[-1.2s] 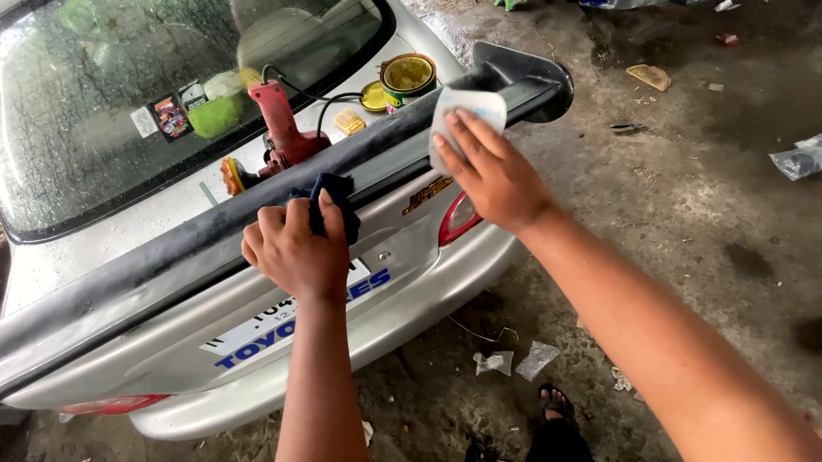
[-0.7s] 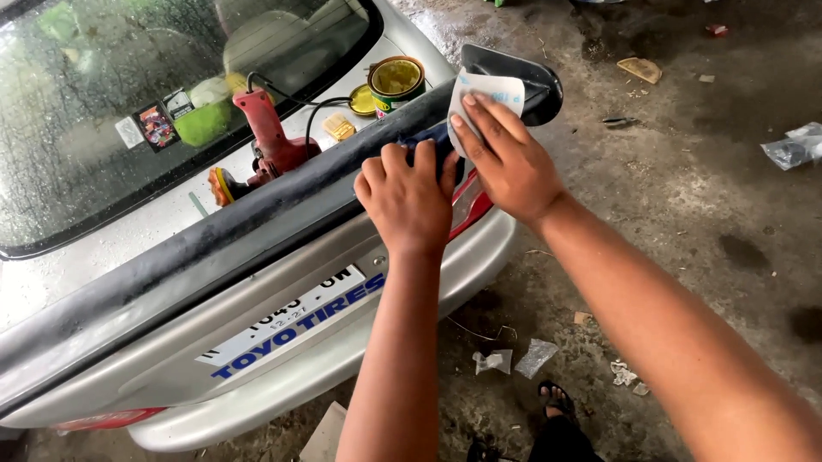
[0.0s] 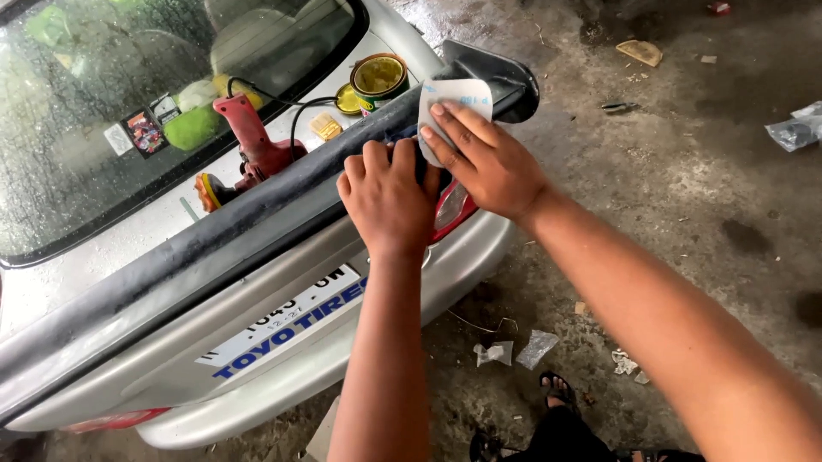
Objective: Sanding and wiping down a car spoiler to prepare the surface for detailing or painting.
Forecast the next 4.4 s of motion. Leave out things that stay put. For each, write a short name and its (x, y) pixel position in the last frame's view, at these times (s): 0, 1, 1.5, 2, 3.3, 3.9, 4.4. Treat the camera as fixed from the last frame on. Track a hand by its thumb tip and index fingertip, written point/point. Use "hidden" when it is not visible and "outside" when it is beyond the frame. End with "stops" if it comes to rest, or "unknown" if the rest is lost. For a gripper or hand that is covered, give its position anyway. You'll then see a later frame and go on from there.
white-backed sandpaper sheet: (453, 113) (452, 113) (482, 55) (471, 66) outside outside (485, 44)
dark blue cloth: (405, 157) (370, 178) (444, 117) (461, 128) (544, 21) outside (470, 89)
left hand: (431, 152)/(406, 159) (372, 165)/(350, 188) (474, 117)/(441, 128) (457, 114)/(446, 131) (441, 90)/(415, 106) (491, 102)/(442, 106) (442, 108)/(436, 101)
right hand: (446, 153)/(421, 132) (432, 159)/(424, 134) (465, 94)/(454, 69) (472, 99)/(445, 84) outside outside (484, 90)/(464, 70)

